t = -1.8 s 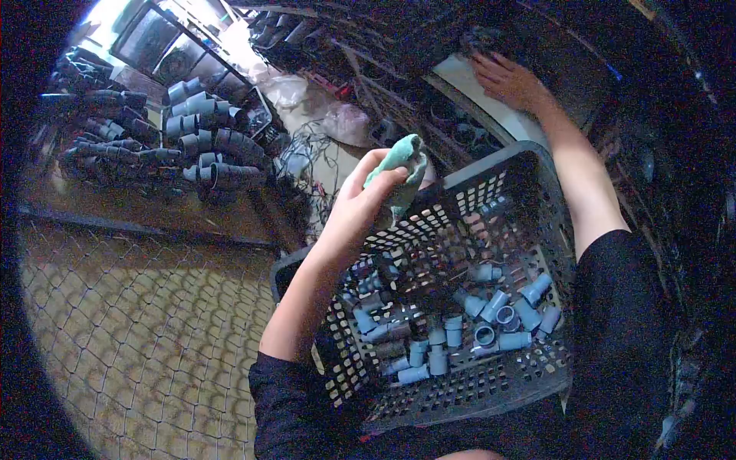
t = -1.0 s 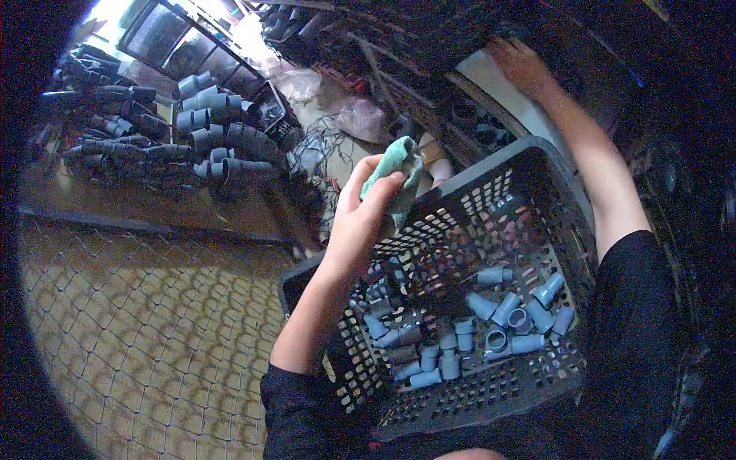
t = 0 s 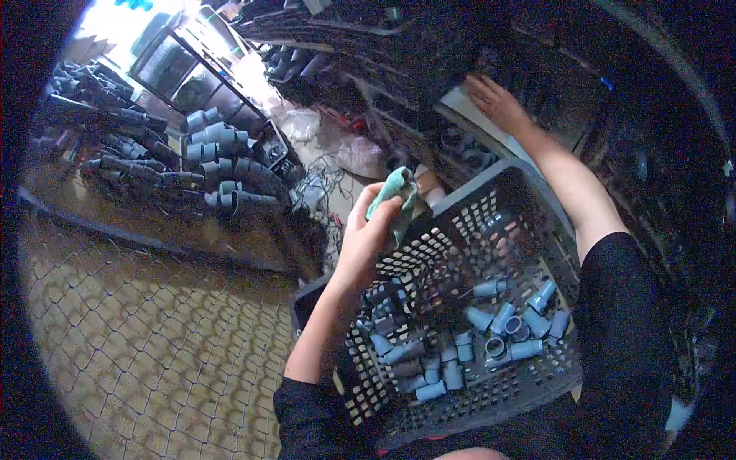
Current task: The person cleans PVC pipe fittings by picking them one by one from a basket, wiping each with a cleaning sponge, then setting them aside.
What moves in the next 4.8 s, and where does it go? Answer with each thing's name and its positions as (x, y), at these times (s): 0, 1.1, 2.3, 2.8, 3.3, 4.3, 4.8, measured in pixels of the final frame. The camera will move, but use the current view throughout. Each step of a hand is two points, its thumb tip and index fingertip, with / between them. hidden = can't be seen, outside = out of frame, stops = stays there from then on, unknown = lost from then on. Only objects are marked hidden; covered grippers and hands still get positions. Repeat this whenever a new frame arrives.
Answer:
green cleaning sponge: (396, 199) (386, 194) (391, 196) (392, 194) (389, 188) (381, 175) (458, 213)
grey-blue PVC pipe fitting: (490, 289) (490, 289) (490, 289) (490, 289) (490, 289) (443, 210) (433, 180)
right hand: (481, 109)/(470, 92) (498, 92)/(491, 78) (507, 73)/(553, 81) (518, 69)/(543, 70) unknown

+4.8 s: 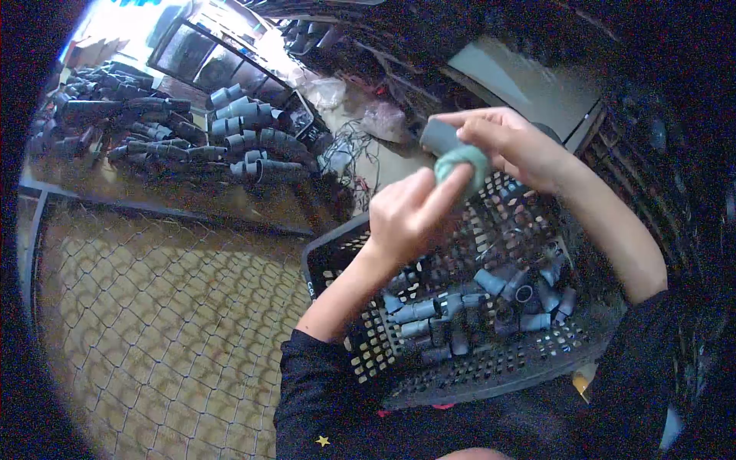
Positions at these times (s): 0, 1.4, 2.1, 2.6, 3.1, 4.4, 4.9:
green cleaning sponge: (462, 169) (418, 136) (425, 139) (456, 162) (442, 151) (448, 155) (413, 139)
grey-blue PVC pipe fitting: (442, 137) (449, 137) (453, 136) (445, 135) (466, 151) (436, 129) (448, 146)
left hand: (437, 186)/(454, 157) (414, 169)/(413, 131) (422, 179)/(425, 143) (441, 185)/(449, 156) (434, 179)/(428, 142) (435, 181)/(429, 142) (419, 170)/(406, 132)
right hand: (457, 128)/(430, 128) (449, 116)/(424, 112) (446, 104)/(436, 130) (441, 105)/(428, 137) (450, 103)/(429, 133) (444, 106)/(432, 124) (443, 114)/(422, 119)

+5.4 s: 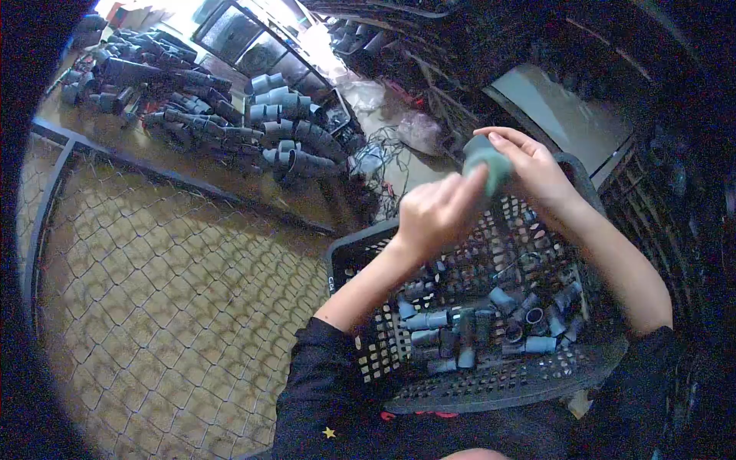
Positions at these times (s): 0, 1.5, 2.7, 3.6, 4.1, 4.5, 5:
green cleaning sponge: (489, 169) (481, 170) (502, 186) (479, 161) (476, 169) (500, 188) (479, 159)
grey-blue PVC pipe fitting: (480, 149) (484, 137) (486, 152) (506, 168) (503, 171) (490, 163) (505, 163)
left hand: (470, 193)/(477, 161) (467, 193)/(478, 167) (475, 206)/(495, 180) (469, 183)/(474, 151) (465, 199)/(474, 172) (472, 202)/(487, 178) (470, 195)/(480, 163)
right hand: (493, 135)/(475, 137) (497, 123)/(480, 124) (494, 132)/(480, 155) (510, 129)/(485, 148) (501, 140)/(484, 146) (504, 139)/(488, 139) (507, 133)/(488, 153)

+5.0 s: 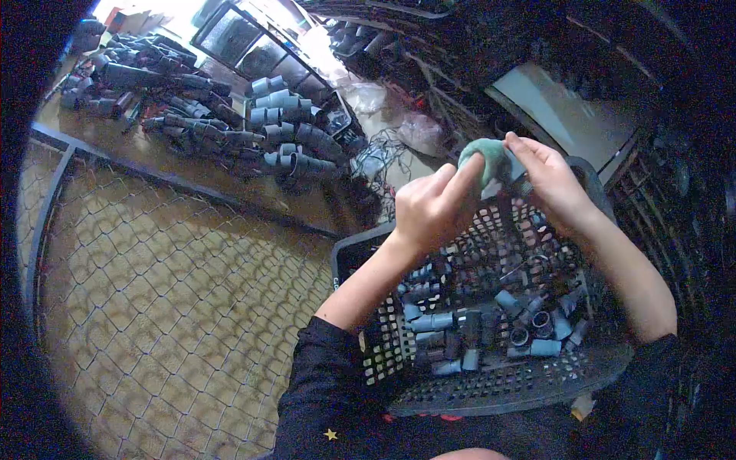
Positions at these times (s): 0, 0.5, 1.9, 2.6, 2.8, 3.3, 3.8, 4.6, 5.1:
green cleaning sponge: (483, 160) (500, 180) (491, 176) (456, 164) (452, 163) (451, 164) (451, 164) stops
grey-blue PVC pipe fitting: (509, 163) (491, 153) (497, 155) (579, 100) (590, 95) (603, 104) (593, 87) hidden hidden
grey-blue PVC pipe fitting: hidden hidden hidden (540, 214) (540, 214) (540, 214) (540, 214) (537, 219) (463, 265)
left hand: (474, 197)/(485, 164) (479, 199)/(492, 177) (476, 204)/(487, 176) (458, 176)/(449, 160) (454, 175)/(447, 161) (453, 174)/(446, 163) (454, 175)/(448, 164) (459, 177)/(453, 169) (458, 175)/(454, 160)
right hand: (511, 133)/(492, 153) (503, 137)/(500, 155) (515, 131)/(488, 141) (561, 106)/(561, 98) (580, 102)/(582, 97) (588, 99)/(591, 97) (567, 81)/(570, 79) (541, 256)/(534, 236) (481, 265)/(462, 242)

